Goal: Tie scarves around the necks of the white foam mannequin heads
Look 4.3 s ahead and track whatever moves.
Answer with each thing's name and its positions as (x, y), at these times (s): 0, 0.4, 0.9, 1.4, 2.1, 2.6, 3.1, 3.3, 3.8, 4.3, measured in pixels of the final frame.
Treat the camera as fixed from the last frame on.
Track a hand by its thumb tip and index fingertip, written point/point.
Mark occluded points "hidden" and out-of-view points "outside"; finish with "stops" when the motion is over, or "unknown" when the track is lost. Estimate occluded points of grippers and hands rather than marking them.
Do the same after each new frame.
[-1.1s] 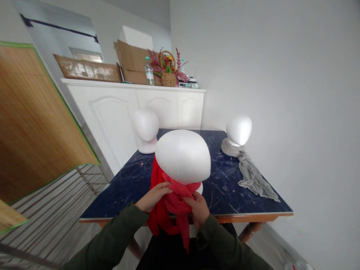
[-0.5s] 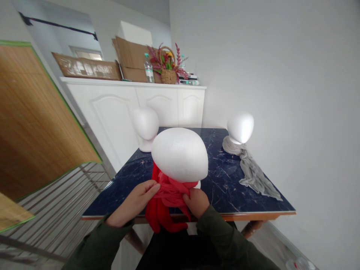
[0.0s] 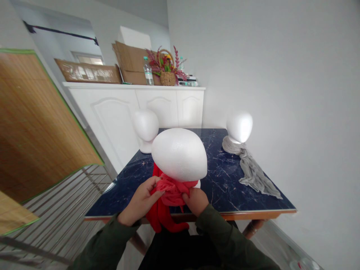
white foam mannequin head: (179, 157) (179, 157) (179, 157) (181, 156) (247, 147) (247, 142) (247, 145) stops
coral pink scarf: (173, 191) (170, 192) (170, 197) (181, 188) (231, 165) (228, 161) stops
bright red scarf: (157, 214) (157, 214) (157, 214) (157, 214) (157, 214) (157, 214) (164, 168) (178, 178) (195, 176) (202, 164)
left hand: (164, 189)/(163, 190) (158, 182)/(155, 189) (176, 239)/(176, 241) (190, 194)/(177, 177) (237, 172)/(231, 153) (226, 167)/(221, 156) (165, 173)/(165, 173) (185, 191)/(188, 188) (153, 149)/(143, 147) (154, 139)/(144, 134)
right hand: (185, 192)/(188, 197) (184, 195)/(188, 197) (183, 194)/(184, 199) (188, 194)/(194, 171) (235, 177)/(249, 166) (239, 174)/(249, 164) (210, 181)/(208, 181) (183, 166)/(175, 177) (199, 161)/(199, 166) (195, 177)/(192, 170)

